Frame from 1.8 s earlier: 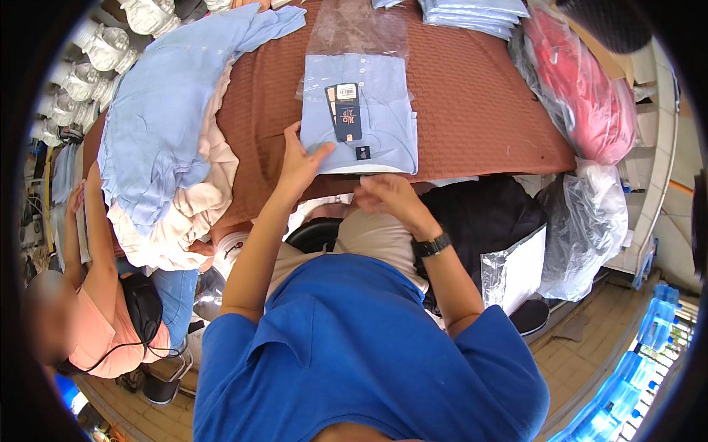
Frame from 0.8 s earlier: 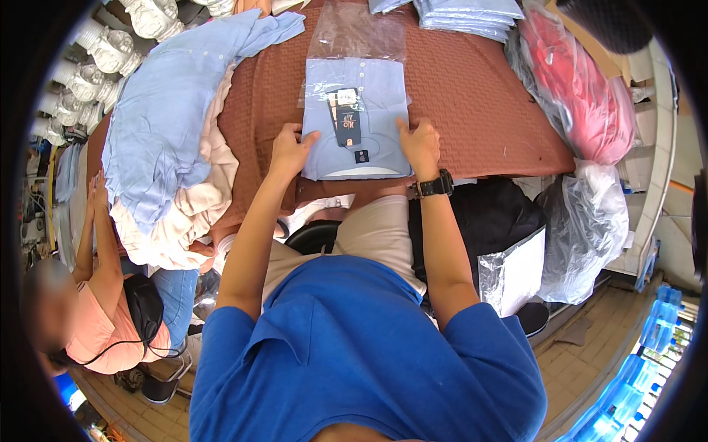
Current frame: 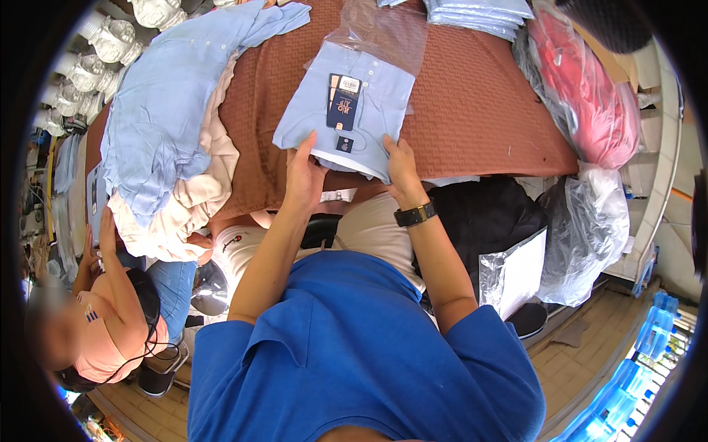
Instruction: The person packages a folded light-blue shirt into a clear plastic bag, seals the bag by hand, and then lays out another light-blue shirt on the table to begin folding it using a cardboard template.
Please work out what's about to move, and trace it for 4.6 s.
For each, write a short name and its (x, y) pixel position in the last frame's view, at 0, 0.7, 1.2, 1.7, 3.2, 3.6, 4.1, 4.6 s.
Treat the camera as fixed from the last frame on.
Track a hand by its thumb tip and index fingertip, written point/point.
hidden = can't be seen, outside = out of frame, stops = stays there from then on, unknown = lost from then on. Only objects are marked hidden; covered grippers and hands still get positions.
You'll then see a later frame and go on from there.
folded light-blue shirt with tags: (348, 109) (344, 110) (344, 110) (343, 109) (345, 102) (349, 101) (347, 91) (349, 92)
left hand: (316, 134)/(317, 125) (332, 140)/(329, 126) (334, 128)/(323, 122) (336, 128)/(322, 126) (339, 123)/(323, 117) (343, 123)/(328, 114) (342, 107)/(323, 101) (343, 108)/(320, 100)
right hand: (386, 133)/(379, 134) (381, 143)/(391, 139) (360, 97)/(359, 91) (368, 67)/(370, 67) (356, 78)/(350, 60) (354, 77)/(341, 64) (379, 105)/(384, 69) (415, 100)/(408, 94)

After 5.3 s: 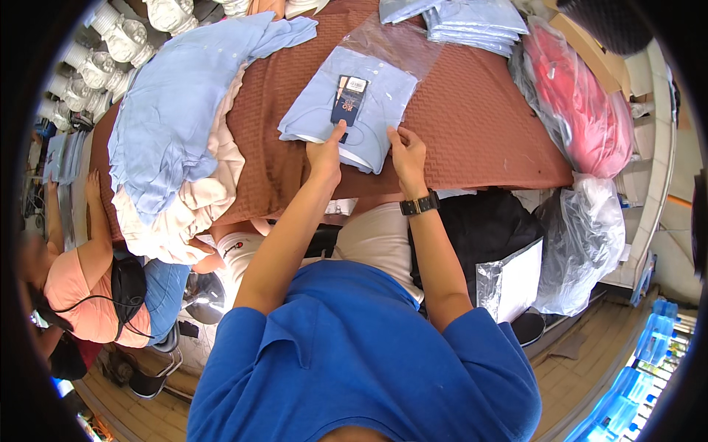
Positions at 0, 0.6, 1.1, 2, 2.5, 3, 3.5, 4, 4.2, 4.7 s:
folded light-blue shirt with tags: (351, 107) (351, 106) (351, 106) (357, 102) (354, 103) (355, 100) (356, 96) (357, 94) (357, 93) (357, 101)
left hand: (346, 125)/(329, 119) (366, 139)/(340, 125) (368, 140)/(349, 123) (359, 132)/(334, 120) (335, 119)/(324, 120) (344, 126)/(314, 112) (347, 122)/(316, 107) (348, 119)/(318, 106) (349, 116)/(319, 103) (338, 130)/(302, 120)
right hand: (392, 128)/(393, 130) (387, 133)/(390, 135) (393, 134)/(408, 116) (380, 128)/(378, 99) (365, 99)/(357, 80) (346, 99)/(339, 85) (351, 101)/(347, 88) (358, 107)/(353, 103) (357, 111)/(351, 105) (395, 104)/(403, 88)

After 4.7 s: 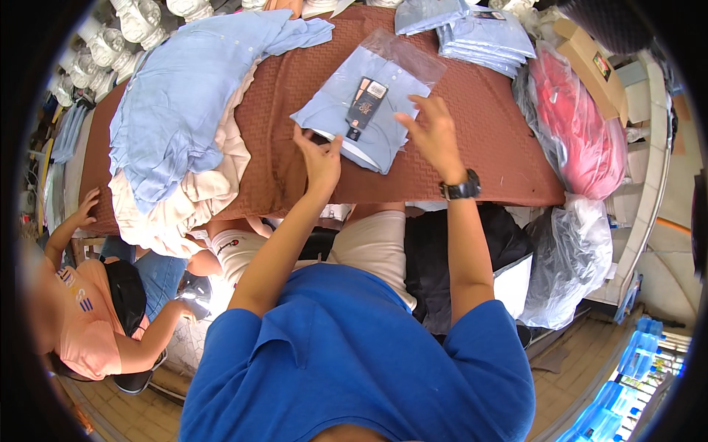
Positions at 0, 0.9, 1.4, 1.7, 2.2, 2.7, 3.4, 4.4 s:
left hand: (342, 135)/(306, 122) (385, 137)/(387, 130) (378, 143)/(390, 124) (378, 140)/(400, 119) (377, 124)/(404, 112) (377, 123)/(399, 111) (363, 159)/(399, 140) (313, 111)/(307, 112)
right hand: (402, 114)/(411, 99) (387, 143)/(385, 140) (379, 142)/(376, 131) (370, 142)/(371, 132) (376, 123)/(384, 120) (383, 116)/(389, 118) (400, 130)/(399, 132) (387, 149)/(384, 143)

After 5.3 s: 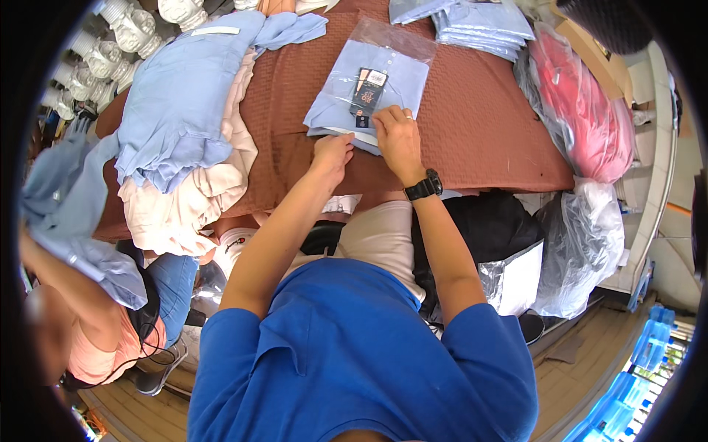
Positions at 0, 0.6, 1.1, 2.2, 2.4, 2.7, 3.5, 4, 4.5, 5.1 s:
folded light-blue shirt with tags: (368, 95) (373, 85) (383, 80) (342, 102) stops
clear plastic bag: (374, 78) (375, 74) (383, 76) (341, 117) (342, 122) stops
left hand: (351, 133)/(348, 133) (359, 114)/(357, 103) (367, 98)/(375, 96) (355, 144)/(371, 120) (353, 153)/(358, 125) (336, 148)/(341, 125) (366, 161)/(384, 136) (369, 141)/(376, 131) (355, 145)/(370, 137) (357, 144)/(358, 139)
right hand: (377, 124)/(376, 117) (381, 120)/(366, 107) (378, 131)/(361, 116) (326, 197)/(335, 176) (335, 219)/(339, 209) (380, 166)/(380, 146) (389, 168)/(392, 164) (393, 160)/(399, 143) (391, 151)/(394, 141) (391, 157)/(392, 151)

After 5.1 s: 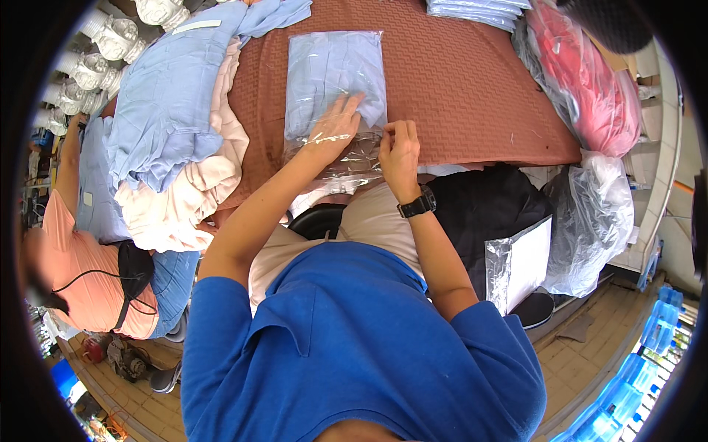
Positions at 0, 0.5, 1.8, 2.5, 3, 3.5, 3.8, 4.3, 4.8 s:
left hand: (352, 124)/(353, 118) (343, 132)/(349, 123) (341, 129)/(321, 99) (325, 97)/(322, 86) (338, 117)/(332, 86) (342, 95)/(336, 80) (342, 94)/(341, 84) (349, 121)/(334, 86) (321, 140)/(305, 112)
right hand: (388, 135)/(388, 128) (376, 141)/(379, 126) (367, 84)/(371, 69) (350, 80)/(350, 62) (364, 79)/(364, 61) (357, 56)/(354, 44) (355, 59)/(353, 46) (325, 70)/(320, 51) (330, 85)/(322, 57)

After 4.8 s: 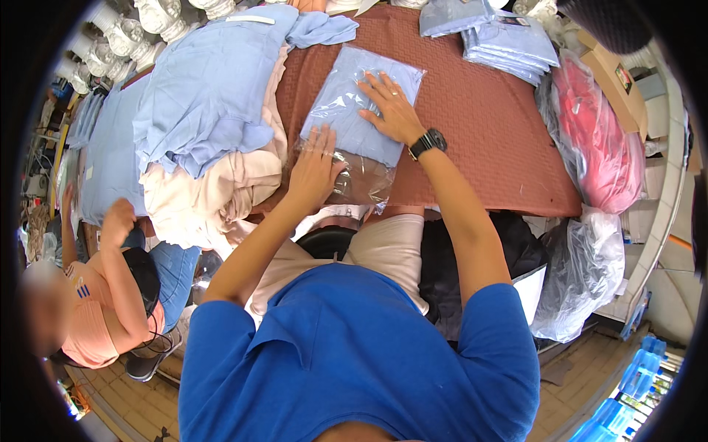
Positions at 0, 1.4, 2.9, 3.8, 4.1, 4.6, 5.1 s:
folded light-blue shirt with tags: (363, 103) (374, 94) (376, 96) (371, 97) (370, 99) (375, 91) (373, 93)
clear plastic bag: (356, 125) (372, 121) (374, 121) (370, 121) (369, 123) (373, 116) (371, 118)
left hand: (345, 164)/(334, 134) (357, 141)/(375, 127) (358, 79)/(362, 60) (370, 69)/(369, 48) (366, 71)/(360, 47) (343, 154)/(372, 121) (366, 140)/(370, 132)
right hand: (362, 112)/(360, 83) (408, 147)/(404, 136) (409, 90)/(410, 70) (384, 66)/(391, 48) (385, 67)/(394, 48) (391, 157)/(384, 123) (396, 150)/(391, 144)

